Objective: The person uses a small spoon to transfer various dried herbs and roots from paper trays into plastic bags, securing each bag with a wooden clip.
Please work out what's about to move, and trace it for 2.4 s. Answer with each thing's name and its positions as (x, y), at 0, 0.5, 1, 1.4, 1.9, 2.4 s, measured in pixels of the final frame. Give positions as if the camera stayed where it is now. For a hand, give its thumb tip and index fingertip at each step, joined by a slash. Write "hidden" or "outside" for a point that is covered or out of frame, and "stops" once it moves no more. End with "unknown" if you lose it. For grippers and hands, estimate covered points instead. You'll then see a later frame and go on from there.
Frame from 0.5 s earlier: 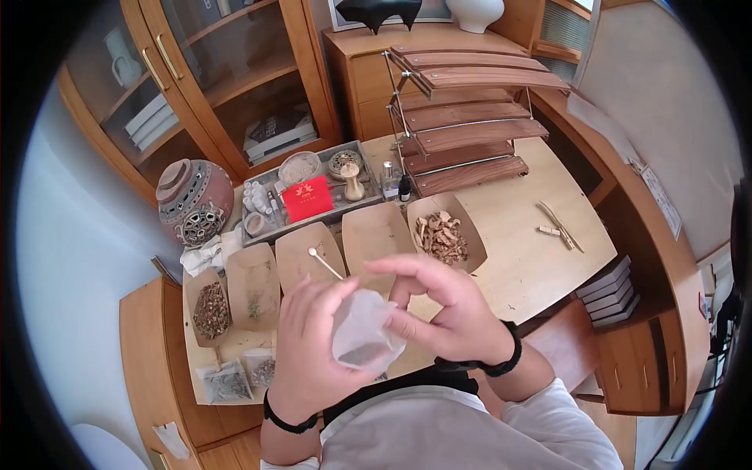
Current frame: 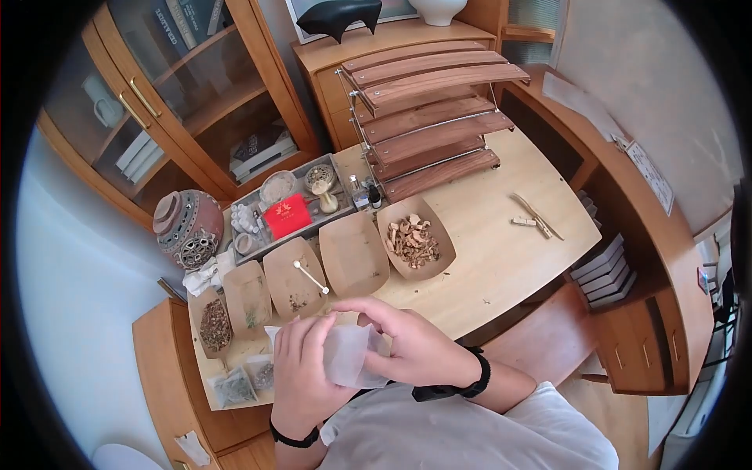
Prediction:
translucent white sachet bag: (347, 356) (333, 314) (352, 329) (396, 305) (393, 294) (412, 302)
left hand: (362, 364)/(332, 318) (355, 329)/(319, 273) (362, 343)/(335, 287) (406, 326)/(385, 264) (412, 325)/(411, 298) (382, 312)/(380, 298)
right hand: (361, 352)/(336, 300) (347, 316)/(313, 270) (368, 328)/(349, 278) (403, 294)/(404, 284) (406, 285)/(406, 276) (430, 290)/(420, 271)

